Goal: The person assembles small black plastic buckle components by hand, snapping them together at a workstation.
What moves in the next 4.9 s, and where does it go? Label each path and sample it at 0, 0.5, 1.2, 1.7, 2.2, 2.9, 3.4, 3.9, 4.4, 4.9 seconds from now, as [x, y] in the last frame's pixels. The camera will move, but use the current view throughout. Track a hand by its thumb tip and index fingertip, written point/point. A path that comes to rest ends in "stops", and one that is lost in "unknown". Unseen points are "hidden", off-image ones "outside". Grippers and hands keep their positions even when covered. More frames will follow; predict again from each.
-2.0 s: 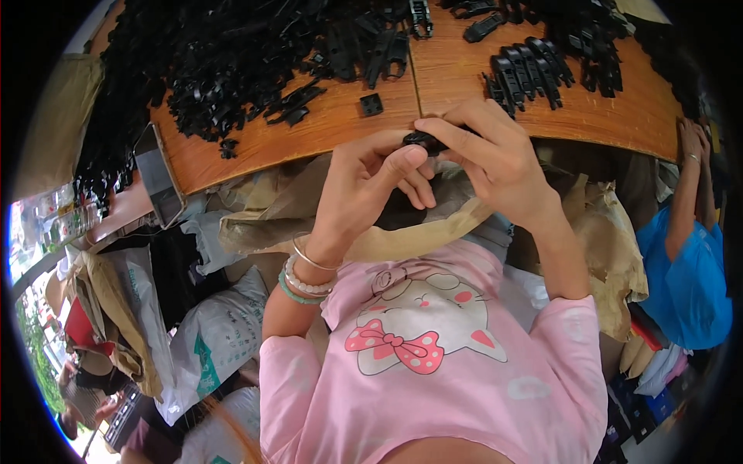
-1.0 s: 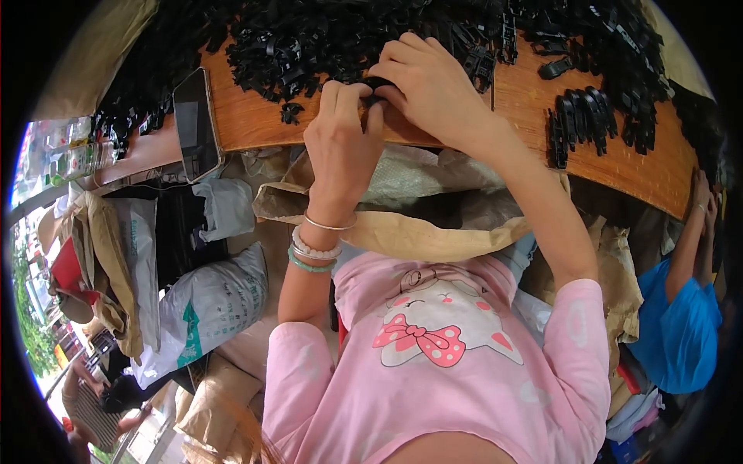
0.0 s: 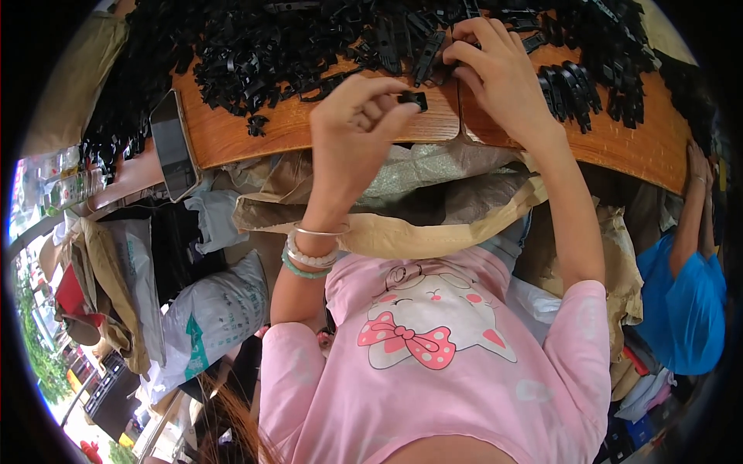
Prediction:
small black plastic clip: [411, 99] [422, 105] [427, 108] [430, 106] [414, 96] [457, 145] [477, 109] [527, 63] hidden hidden
long black buckle lever: [470, 14] [495, 61] [464, 115] [467, 108] [491, 105] [475, 149] [504, 119] [552, 72] [570, 77] [588, 83]
small black plastic clip: hidden [333, 100] [333, 100] [333, 100] [333, 100] [333, 100] [333, 100] [334, 102] [349, 115] [361, 111]
left hand: [407, 106]/[394, 86] [426, 123]/[425, 95] [430, 127]/[431, 101] [432, 124]/[437, 100] [429, 112]/[420, 90] [468, 145]/[472, 154] [439, 127]/[448, 135] [339, 110]/[325, 96] [352, 117]/[339, 113] [362, 135]/[364, 128]
right hand: [463, 61]/[456, 54] [503, 72]/[492, 41] [469, 133]/[464, 105] [467, 121]/[470, 104] [494, 119]/[481, 90] [478, 158]/[463, 126] [509, 127]/[513, 107] [552, 71]/[551, 54] [537, 50]/[530, 33] unknown

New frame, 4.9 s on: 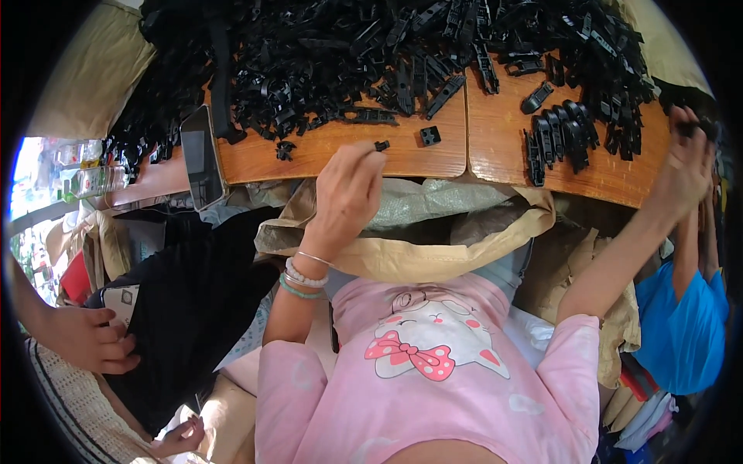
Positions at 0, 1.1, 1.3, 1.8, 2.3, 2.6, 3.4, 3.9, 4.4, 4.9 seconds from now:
small black plastic clip: [381, 146] [435, 144] [431, 148] [433, 147] [435, 148] [434, 151] [445, 180] [443, 204] [448, 197] [418, 163]
black plastic buckle: [694, 129] [474, 144] [495, 122] [503, 118] stops
long black buckle lever: hidden [525, 66] [525, 66] [532, 72] [467, 142] [461, 141] [473, 178] [470, 194] [472, 196] [477, 172]
left hand: [380, 168]/[383, 161] [437, 160]/[438, 137] [434, 162]/[436, 141] [432, 160]/[434, 139] [435, 160]/[436, 138] [432, 164]/[436, 140] [441, 167]/[465, 184] [429, 194]/[467, 205] [460, 204]/[465, 206] [431, 177]/[419, 160]
right hand: [693, 130]/[691, 112] [475, 157]/[470, 130] [499, 133]/[501, 116] [529, 69]/[527, 59] [474, 161]/[466, 136] [469, 166]/[463, 138] [477, 192]/[466, 162] [477, 211]/[461, 180] [474, 213]/[459, 183] [472, 187]/[478, 158]

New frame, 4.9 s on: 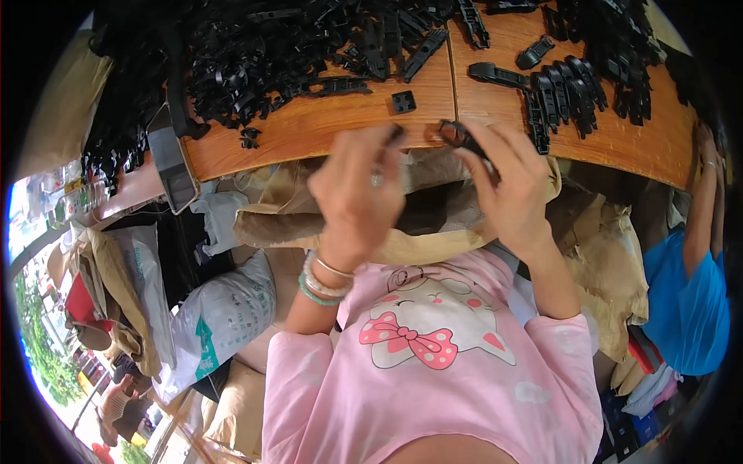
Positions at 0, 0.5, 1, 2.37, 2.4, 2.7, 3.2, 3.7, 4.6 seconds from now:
small black plastic clip: [395, 135] [352, 110] stops
long black buckle lever: [467, 142] [463, 115] [458, 112] [464, 110] [463, 110] [448, 106] [434, 95] [471, 132] [473, 209]
small black plastic clip: hidden hidden [345, 52] hidden hidden [408, 104] [413, 103] [427, 121] [438, 205]
left hand: [413, 149]/[396, 131] [329, 112]/[336, 95] [334, 61]/[339, 51] [399, 105]/[398, 88] [397, 109]/[395, 92] [408, 118]/[411, 98] [412, 116]/[417, 91] [422, 149]/[422, 127] [437, 221]/[428, 197]
right hand: [463, 156]/[468, 122] [459, 123]/[465, 98] [456, 116]/[461, 92] [457, 118]/[465, 92] [458, 118]/[466, 92] [450, 121]/[451, 89] [452, 116]/[447, 96] [473, 146]/[465, 108] [468, 222]/[452, 188]

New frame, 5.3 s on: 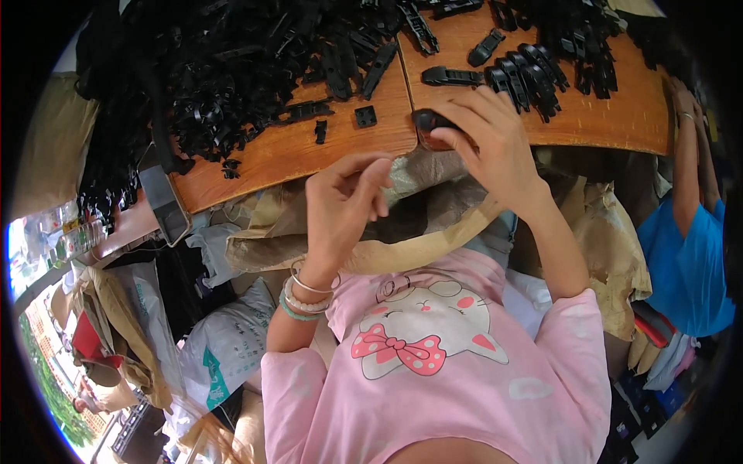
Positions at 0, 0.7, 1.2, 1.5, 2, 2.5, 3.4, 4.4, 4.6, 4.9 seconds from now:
small black plastic clip: [320, 131] [320, 131] [360, 115] [368, 113] [371, 125] [374, 126] [385, 145] [394, 193] stops
long black buckle lever: [441, 123] [445, 104] [448, 92] stops
small black plastic clip: [423, 119] [424, 102] [426, 90] stops
long black buckle lever: [378, 68] [384, 71] [444, 12] [437, 71] [402, 112] [395, 114] [415, 142] [412, 196] stops
left hand: [390, 167]/[390, 160] [307, 128]/[304, 117] [364, 130]/[356, 108] [375, 129]/[369, 105] [375, 138]/[373, 116] [377, 141]/[375, 120] [382, 161]/[376, 132] [388, 209]/[392, 184] [390, 200]/[390, 191] [395, 208]/[389, 197]
right hand: [438, 139]/[436, 113] [399, 58]/[387, 54] [454, 9]/outside [459, 71]/[452, 51] [414, 124]/[405, 96] [414, 125]/[404, 106] [429, 159]/[415, 125] [436, 213]/[417, 175] stops

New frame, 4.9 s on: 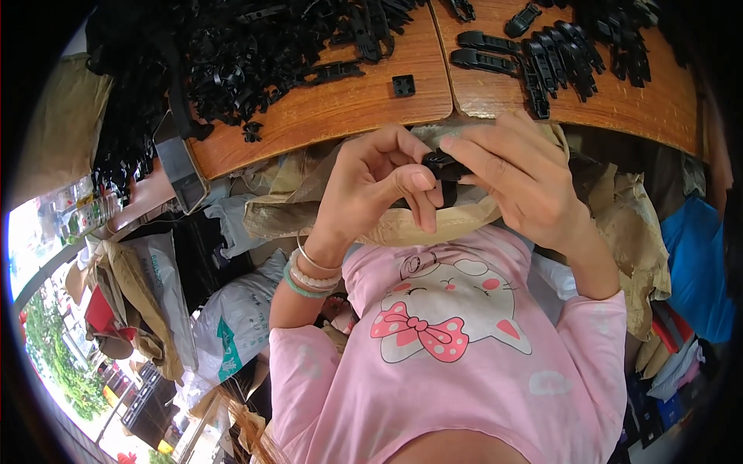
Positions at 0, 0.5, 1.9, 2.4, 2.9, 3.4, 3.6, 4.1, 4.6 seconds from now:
small black plastic clip: [433, 161] [429, 171] [424, 187] [421, 182] [430, 229] [440, 230] [437, 221] [432, 202] [467, 143]
long black buckle lever: [450, 166] [447, 173] [440, 188] [448, 179] [451, 219] [457, 222] [454, 221] [454, 204] [494, 151]
left hand: [428, 176]/[421, 164] [433, 192]/[416, 167] [413, 194]/[434, 191] [431, 190]/[413, 171] [435, 238]/[431, 212] [432, 244]/[432, 221] [432, 237]/[436, 219] [437, 206]/[435, 206] [487, 150]/[480, 146]
right hand: [470, 183]/[456, 146] [473, 184]/[452, 153] [469, 207]/[443, 169] [455, 201]/[445, 158] [465, 234]/[450, 192] [481, 236]/[458, 201] [480, 239]/[456, 202] [467, 222]/[449, 184] [600, 63]/[596, 50]

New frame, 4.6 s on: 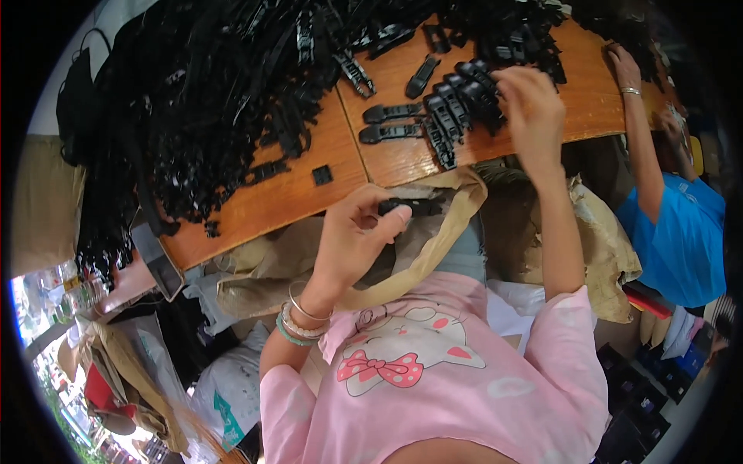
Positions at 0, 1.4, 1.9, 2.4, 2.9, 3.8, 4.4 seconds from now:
small black plastic clip: [388, 208] [354, 189] hidden hidden hidden hidden hidden
long black buckle lever: [413, 208] [382, 182] hidden hidden hidden hidden hidden
black buckle base piece: [502, 88] [418, 178] hidden hidden hidden hidden hidden
black plastic buckle: [421, 77] [421, 77] [421, 77] [415, 49] [401, 131] [395, 176] [387, 191]
black buckle base piece: hidden hidden hidden [544, 79] [538, 95] [440, 188] [429, 201]
left hand: [406, 209]/[401, 206] [407, 180]/[408, 178] [394, 123]/[388, 120] [412, 73]/[392, 64] [384, 136]/[380, 116] [422, 184]/[422, 181] [416, 197]/[416, 200]
right hand: [505, 88]/[499, 76] [402, 193]/[387, 156] [427, 179]/[416, 163] [545, 65]/[544, 65] [552, 95]/[541, 78] [411, 195]/[407, 162] [406, 212]/[397, 180]

